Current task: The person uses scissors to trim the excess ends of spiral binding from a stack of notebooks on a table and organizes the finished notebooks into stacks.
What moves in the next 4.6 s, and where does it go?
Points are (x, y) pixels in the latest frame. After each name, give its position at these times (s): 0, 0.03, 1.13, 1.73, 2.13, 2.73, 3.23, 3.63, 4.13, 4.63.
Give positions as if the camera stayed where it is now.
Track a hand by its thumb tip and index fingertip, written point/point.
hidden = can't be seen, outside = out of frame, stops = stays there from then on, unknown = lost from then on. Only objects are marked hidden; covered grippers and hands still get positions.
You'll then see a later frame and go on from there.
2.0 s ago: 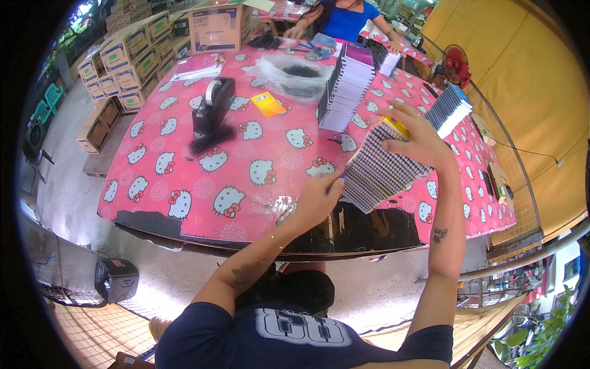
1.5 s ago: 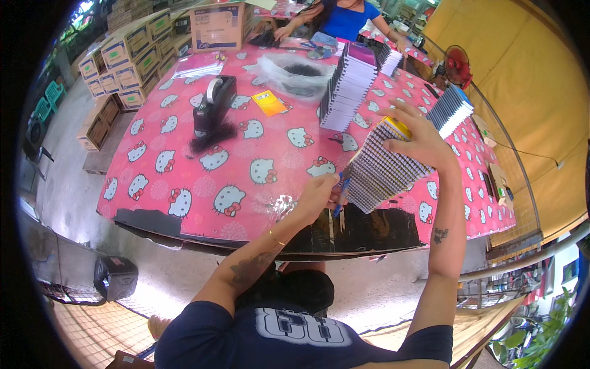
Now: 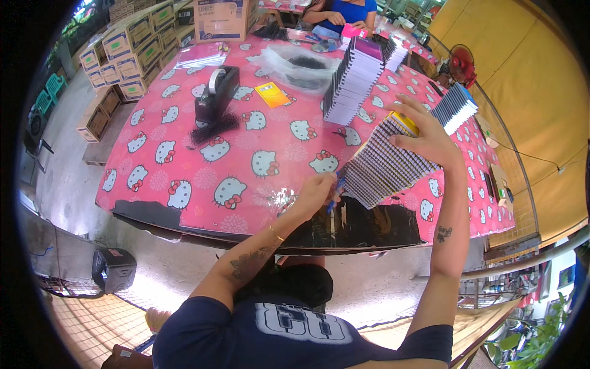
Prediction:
blue-handled cutting pliers: (336, 192) (339, 183) (331, 195) (331, 196) (332, 195) (331, 194) (332, 195) (332, 183) (326, 193) (321, 195)
left hand: (333, 175)/(336, 178) (334, 177)/(335, 177) (331, 182)/(331, 184) (328, 183)/(331, 189) (326, 180)/(332, 189) (326, 182)/(334, 188) (325, 183)/(330, 190) (326, 184)/(327, 190) (323, 181)/(328, 189) (321, 183)/(325, 191)

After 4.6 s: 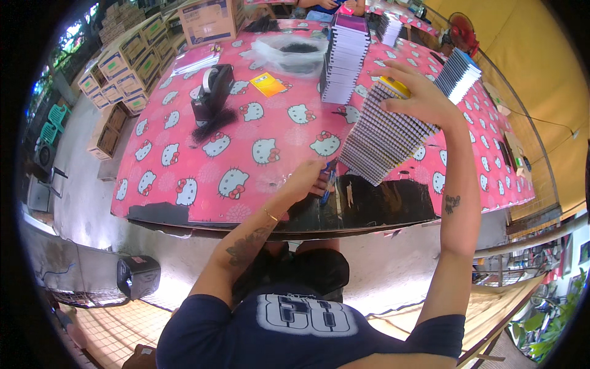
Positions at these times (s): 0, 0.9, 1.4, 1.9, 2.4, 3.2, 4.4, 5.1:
blue-handled cutting pliers: (328, 177) (329, 177) (331, 163) (326, 174) (314, 168) (294, 159) stops
stack of yellow spiral notebooks: (384, 135) (388, 134) (386, 133) (387, 133) (391, 128) (400, 119) (387, 72) (381, 65)
left hand: (325, 164)/(330, 172) (325, 160)/(329, 169) (329, 163)/(324, 170) (327, 162)/(327, 169) (315, 162)/(310, 161) (368, 149)/(365, 140) (364, 104)/(357, 101) (311, 68)/(313, 73)
right hand: (387, 106)/(377, 75) (386, 104)/(379, 74) (385, 103)/(378, 73) (385, 103)/(378, 73) (469, 56)/(454, 44) (410, 156)/(400, 155) (390, 104)/(383, 104) (381, 93)/(378, 95)

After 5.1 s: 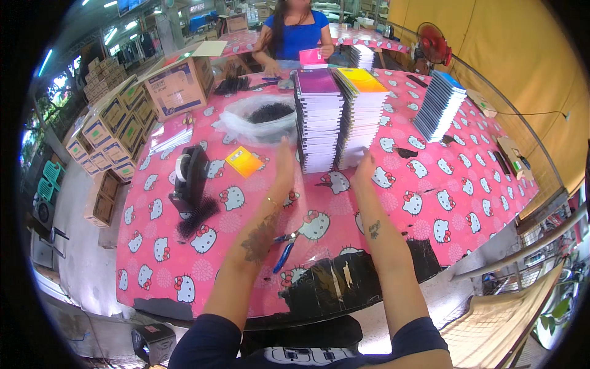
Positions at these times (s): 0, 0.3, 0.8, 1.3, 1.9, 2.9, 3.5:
left hand: (287, 139)/(291, 141) (289, 127)/(310, 128) (295, 118)/(318, 120) (286, 79)/(315, 85) (289, 232)/(287, 207) (216, 290)/(207, 278) (220, 292)/(209, 278)
right hand: (366, 148)/(363, 150) (357, 149)/(356, 152) (372, 131)/(356, 131) (377, 88)/(357, 92) (391, 194)/(393, 184) (384, 240)/(389, 224) (389, 240)/(393, 224)

